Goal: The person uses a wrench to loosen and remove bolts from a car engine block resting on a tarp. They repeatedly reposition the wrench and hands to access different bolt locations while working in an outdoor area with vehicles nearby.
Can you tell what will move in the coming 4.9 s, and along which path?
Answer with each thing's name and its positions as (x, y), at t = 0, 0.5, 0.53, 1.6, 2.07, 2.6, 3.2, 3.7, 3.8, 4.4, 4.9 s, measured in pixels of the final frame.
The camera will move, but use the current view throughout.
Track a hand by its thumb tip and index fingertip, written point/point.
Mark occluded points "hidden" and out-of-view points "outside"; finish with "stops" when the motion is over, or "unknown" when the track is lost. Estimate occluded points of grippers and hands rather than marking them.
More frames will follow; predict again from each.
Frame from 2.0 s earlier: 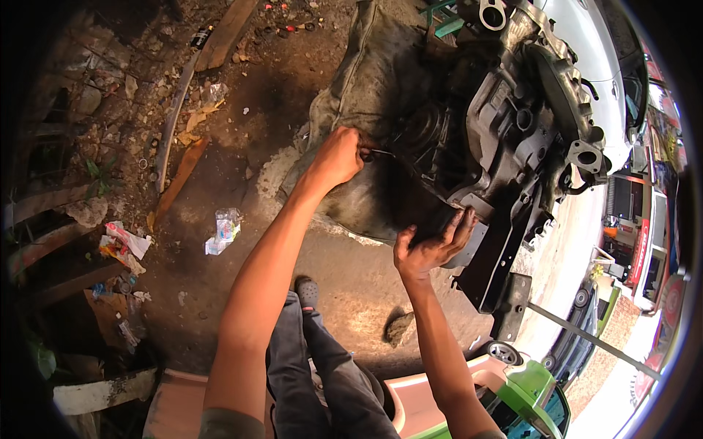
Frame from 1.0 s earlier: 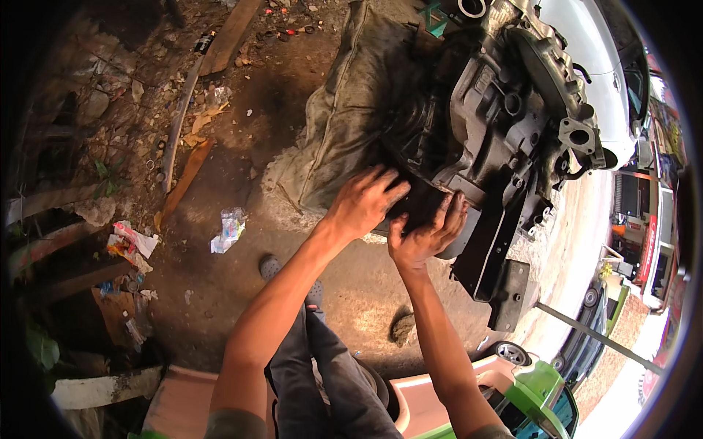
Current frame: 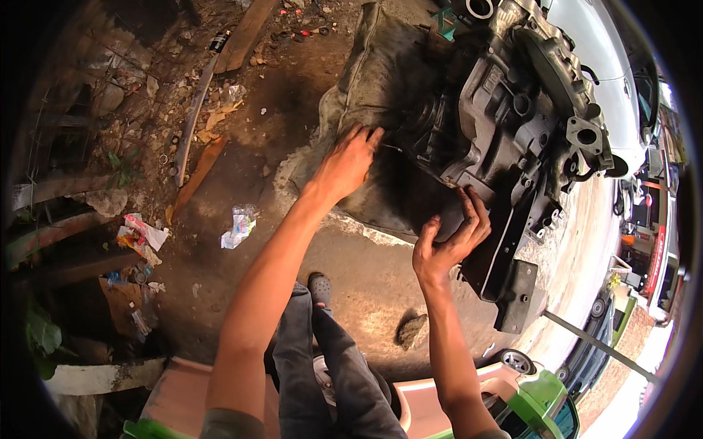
metal combination wrench: (381, 145) (379, 147) (379, 147) hidden hidden hidden (357, 170) (363, 178) (366, 176) (359, 151) (343, 156)
left hand: (359, 163)/(377, 128) (356, 154)/(372, 141) (357, 154)/(373, 141) (389, 201)/(405, 181) (377, 201)/(392, 168) (391, 197)/(405, 180) (356, 167)/(355, 164) (343, 184)/(351, 170) (346, 185)/(355, 169) (360, 162)/(370, 140) (349, 164)/(347, 138)
right hand: (435, 215)/(463, 191) (480, 192)/(499, 157) (476, 188)/(496, 150) (461, 178)/(476, 141) stops

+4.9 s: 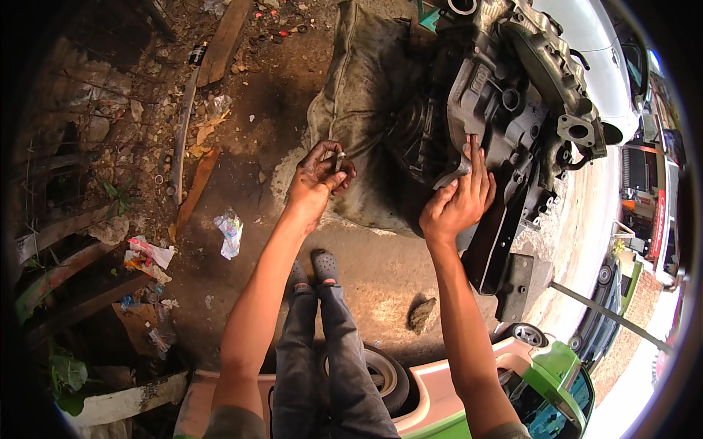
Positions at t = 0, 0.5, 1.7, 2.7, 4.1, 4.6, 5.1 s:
metal combination wrench: (337, 165) (320, 157) (352, 160) (374, 150) (377, 150) hidden hidden
left hand: (344, 172)/(339, 146) (321, 147)/(321, 149) (344, 163)/(351, 156) (361, 150)/(375, 141) (369, 157)/(378, 149) (403, 202)/(412, 183) (377, 190)/(375, 166)

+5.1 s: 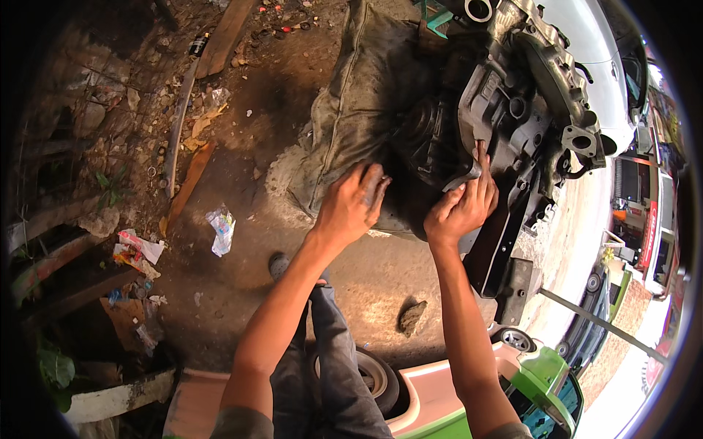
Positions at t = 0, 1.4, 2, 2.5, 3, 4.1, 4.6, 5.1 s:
left hand: (380, 190)/(379, 166) (352, 163)/(370, 146) (354, 163)/(367, 143) (394, 195)/(406, 183) (366, 200)/(381, 168) (338, 153)/(358, 143) (344, 150)/(368, 139) (343, 147)/(362, 138)

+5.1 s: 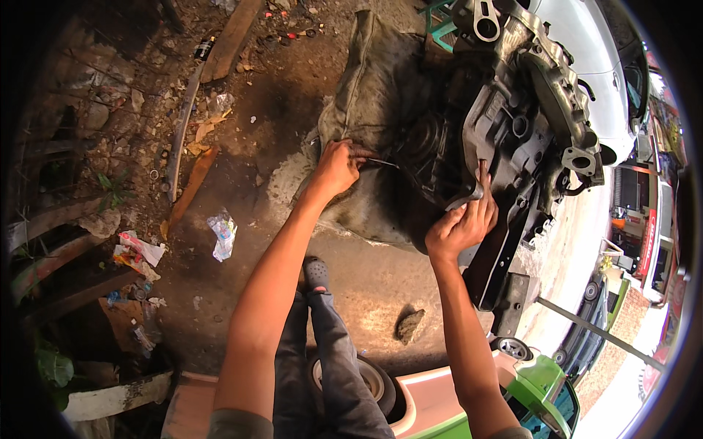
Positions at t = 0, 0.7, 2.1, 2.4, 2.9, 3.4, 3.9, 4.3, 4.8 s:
metal combination wrench: (373, 160) hidden (380, 164) (377, 162) (384, 164) (375, 176) (366, 187) (379, 170) (376, 164)
left hand: (347, 159)/(366, 150) (395, 226)/(408, 206) (364, 171)/(379, 158) (362, 167)/(378, 157) (369, 176)/(379, 165) (390, 218)/(406, 201) (348, 197)/(355, 168) (354, 178)/(374, 162) (354, 173)/(371, 152)

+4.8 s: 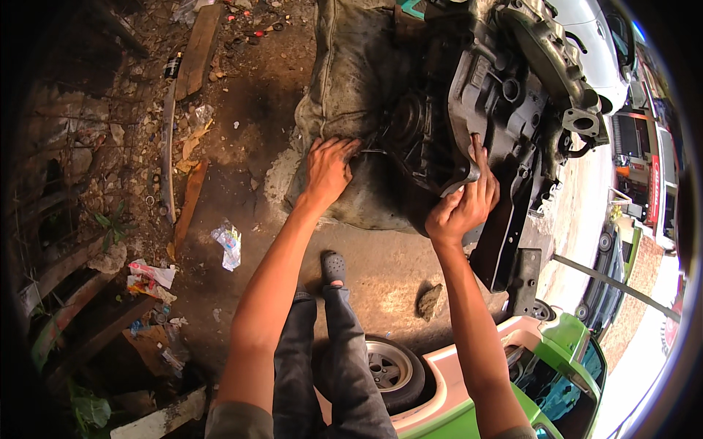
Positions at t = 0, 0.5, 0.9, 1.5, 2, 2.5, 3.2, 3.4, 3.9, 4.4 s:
left hand: (344, 163)/(357, 138) (342, 156)/(358, 134) (344, 151)/(360, 134) (346, 149)/(359, 136) (352, 165)/(358, 153) (390, 208)/(398, 190) (353, 185)/(354, 155) (345, 160)/(353, 143) (349, 143)/(353, 130) (352, 140)/(356, 130)

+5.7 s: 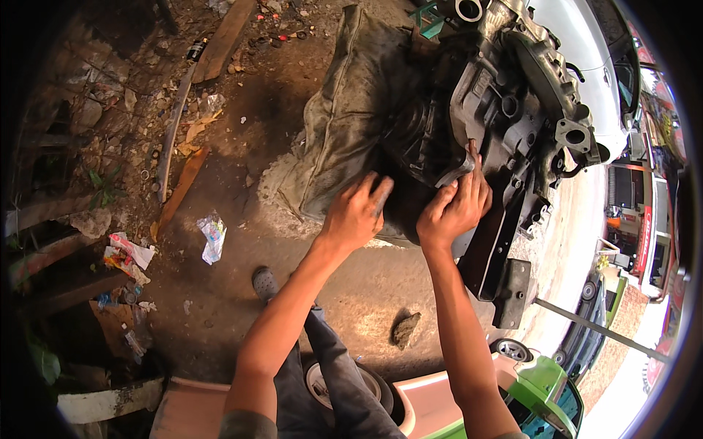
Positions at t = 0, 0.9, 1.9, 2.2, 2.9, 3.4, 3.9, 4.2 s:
metal combination wrench: hidden (366, 151) (367, 148) (366, 154) (363, 167) (364, 151) stops
left hand: (379, 205)/(391, 175) (344, 152)/(360, 141) (349, 146)/(358, 142) (383, 204)/(385, 181) (345, 179)/(352, 157) (348, 151)/(362, 140) (354, 148)/(359, 142) (354, 149)/(357, 141)

